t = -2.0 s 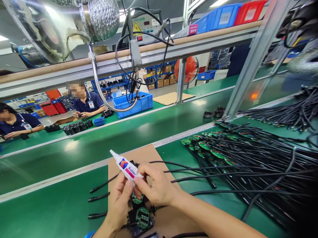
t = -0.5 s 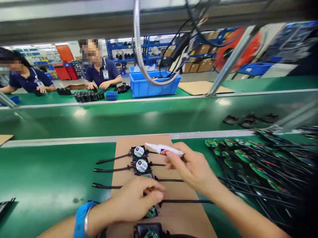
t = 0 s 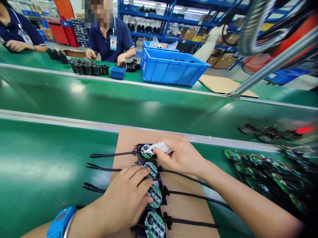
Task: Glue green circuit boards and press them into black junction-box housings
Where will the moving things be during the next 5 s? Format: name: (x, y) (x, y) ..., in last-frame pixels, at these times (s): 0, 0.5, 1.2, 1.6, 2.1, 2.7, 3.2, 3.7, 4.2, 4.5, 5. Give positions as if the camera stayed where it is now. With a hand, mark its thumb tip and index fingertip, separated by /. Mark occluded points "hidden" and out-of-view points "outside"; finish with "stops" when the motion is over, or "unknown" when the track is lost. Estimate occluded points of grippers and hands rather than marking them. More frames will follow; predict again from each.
white glue tube: (159, 148) (155, 147) (161, 152) (165, 149) (163, 145) (159, 167) (168, 169) (165, 164) (160, 190) (169, 198) (169, 188)
left hand: (152, 196)/(155, 182) (151, 196)/(153, 185) (149, 195)/(152, 185) (149, 194)/(152, 185) (149, 199)/(152, 190) (144, 201)/(151, 190) (143, 201)/(151, 191) (149, 229)/(158, 215) outside/(157, 225) outside/(157, 224) outside/(156, 223)
right hand: (155, 149)/(156, 151) (150, 148)/(153, 148) (157, 152)/(159, 155) (160, 149)/(163, 151) (159, 145)/(162, 148) (156, 166)/(159, 172) (165, 167)/(171, 175) (164, 163)/(167, 170) (156, 189)/(158, 195) (167, 197)/(174, 207) (164, 188)/(166, 192)

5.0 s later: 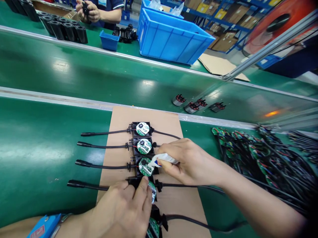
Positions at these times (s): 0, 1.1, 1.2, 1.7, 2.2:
white glue tube: (164, 159) (165, 194) (168, 197) (165, 187) outside
left hand: (143, 206)/(150, 188) (139, 237)/(149, 219) (138, 236)/(149, 219) outside/(149, 221) outside
right hand: (160, 159)/(161, 163) (163, 194)/(168, 203) (169, 197)/(173, 206) (161, 186)/(164, 192) outside

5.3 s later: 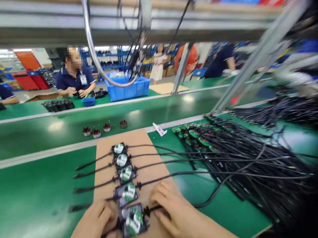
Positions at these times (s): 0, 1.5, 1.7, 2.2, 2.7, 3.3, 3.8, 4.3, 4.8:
round green circuit board with cables: (133, 221) (130, 214) (129, 214) (130, 213) (132, 213) (132, 211) (133, 216) (131, 211) (131, 211)
left hand: (115, 219)/(114, 218) (112, 221)/(118, 217) (109, 234)/(119, 221) (115, 222)/(119, 215) (123, 237)/(134, 227) outside/(141, 212) (123, 222)/(136, 206) (106, 202)/(111, 200) (111, 196)/(115, 198)
right hand: (163, 213)/(156, 208) (144, 232)/(135, 219) (145, 232)/(133, 216) (145, 225)/(137, 219) (148, 211)/(150, 222) (148, 206)/(150, 214) (145, 193)/(142, 200) (153, 198)/(150, 206) (140, 191)/(134, 193)

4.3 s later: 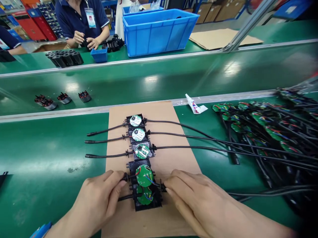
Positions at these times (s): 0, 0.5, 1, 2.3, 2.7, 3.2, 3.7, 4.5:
round green circuit board with cables: (144, 176) (141, 169) (140, 169) (143, 169) (142, 168) (143, 171) (147, 175) (147, 175)
left hand: (119, 182)/(124, 179) (123, 174)/(127, 175) (122, 176)/(130, 170) (134, 184)/(146, 177) (137, 184)/(149, 168) (136, 185)/(145, 173) (124, 157)/(131, 151) (132, 153)/(133, 154)
right hand: (178, 193)/(170, 199) (158, 176)/(150, 175) (155, 178)/(146, 174) (161, 168)/(161, 176) (161, 169)/(159, 171) (162, 167)/(160, 175) (163, 150)/(157, 150) (162, 155)/(157, 155)

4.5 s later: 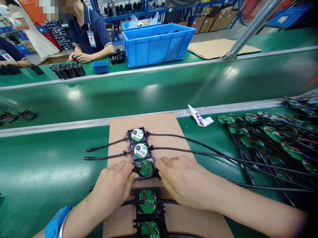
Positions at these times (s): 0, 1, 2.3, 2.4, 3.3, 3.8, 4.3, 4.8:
round green circuit board with cables: (146, 169) (145, 170) (150, 169) (149, 168) (152, 168) (148, 177) stops
left hand: (133, 172)/(134, 173) (129, 174)/(130, 173) (140, 180)/(151, 177) (139, 180)/(154, 174) (143, 186)/(155, 169) (123, 154)/(125, 152) (127, 153)/(130, 151) (129, 152)/(131, 150)
right hand: (166, 175)/(161, 174) (159, 179)/(151, 177) (164, 167)/(168, 179) (166, 171)/(166, 179) (167, 167)/(163, 173) (158, 148)/(157, 147) (159, 153)/(158, 156) (152, 151)/(149, 152)

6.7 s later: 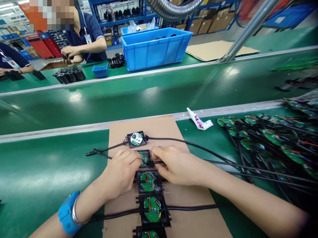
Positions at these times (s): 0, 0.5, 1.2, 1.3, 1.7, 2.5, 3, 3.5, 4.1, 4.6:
round green circuit board with cables: (136, 139) (136, 139) (136, 139) (136, 139) (136, 139) (136, 132) (136, 139) stops
left hand: (135, 168)/(143, 166) (132, 169)/(145, 162) (133, 171)/(149, 159) (134, 171)/(149, 160) (129, 163)/(132, 165) (119, 139)/(121, 142) (126, 136)/(126, 141) (125, 139)/(127, 142) (122, 141)/(124, 143) (121, 147)/(129, 136)
right hand: (161, 163)/(157, 163) (158, 159)/(157, 164) (155, 155)/(151, 158) (155, 155)/(152, 160) (142, 173)/(140, 170) (159, 137)/(153, 137) (148, 134)/(148, 140) (143, 141)/(139, 143) (144, 141)/(141, 144) (144, 143)/(140, 143)

